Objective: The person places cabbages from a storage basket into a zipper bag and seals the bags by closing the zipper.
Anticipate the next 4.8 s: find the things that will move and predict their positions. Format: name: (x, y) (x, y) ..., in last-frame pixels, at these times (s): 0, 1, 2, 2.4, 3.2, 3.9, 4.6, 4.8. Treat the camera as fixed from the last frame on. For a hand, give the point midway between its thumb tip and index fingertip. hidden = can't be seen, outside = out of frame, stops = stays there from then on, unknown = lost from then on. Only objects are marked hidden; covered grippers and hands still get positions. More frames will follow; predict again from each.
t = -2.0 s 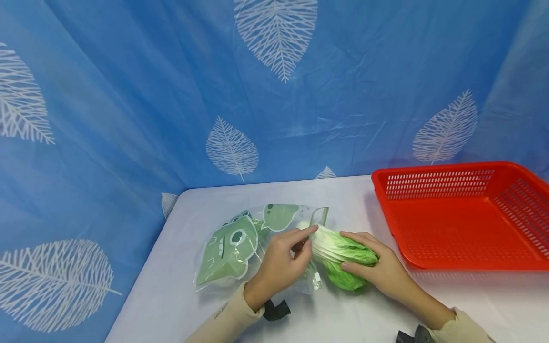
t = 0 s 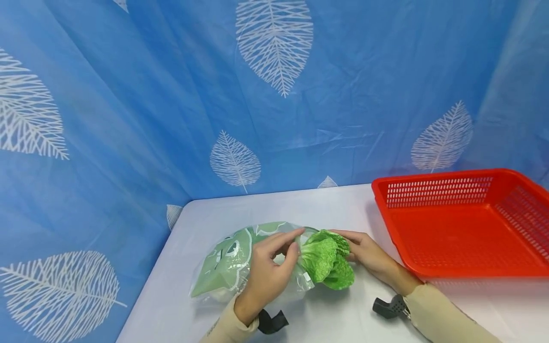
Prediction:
green and white napa cabbage: (316, 255) (293, 258) (277, 256) (257, 221) (251, 168) (254, 200) (210, 209) (243, 228)
clear zipper bag with green cartoon print: (252, 259) (251, 260) (249, 258) (254, 242) (253, 204) (254, 205) (207, 215) (240, 231)
left hand: (302, 240) (285, 279) (250, 288) (218, 240) (177, 172) (169, 168) (155, 192) (242, 252)
right hand: (334, 237) (309, 217) (306, 211) (300, 181) (304, 118) (305, 121) (259, 140) (279, 172)

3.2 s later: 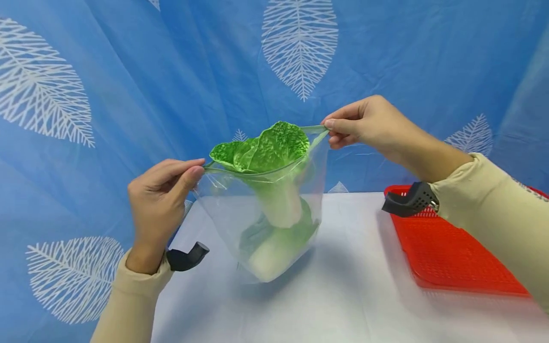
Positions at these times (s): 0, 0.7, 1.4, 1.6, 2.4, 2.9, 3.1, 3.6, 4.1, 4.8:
green and white napa cabbage: (271, 170) (272, 202) (227, 207) (257, 228) (295, 273) stops
clear zipper bag with green cartoon print: (269, 205) (269, 207) (222, 213) (254, 231) (279, 268) stops
left hand: (201, 169) (193, 165) (183, 188) (262, 253) (348, 335) (330, 319) (332, 316) (348, 337) (347, 333) (348, 341)
right hand: (327, 124) (328, 127) (277, 142) (294, 174) (355, 254) (356, 302) (355, 302) (346, 323) (348, 325) (347, 317)

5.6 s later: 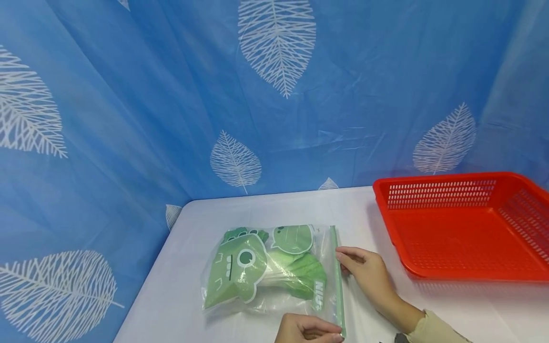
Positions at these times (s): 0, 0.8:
right hand: (338, 253) (336, 225)

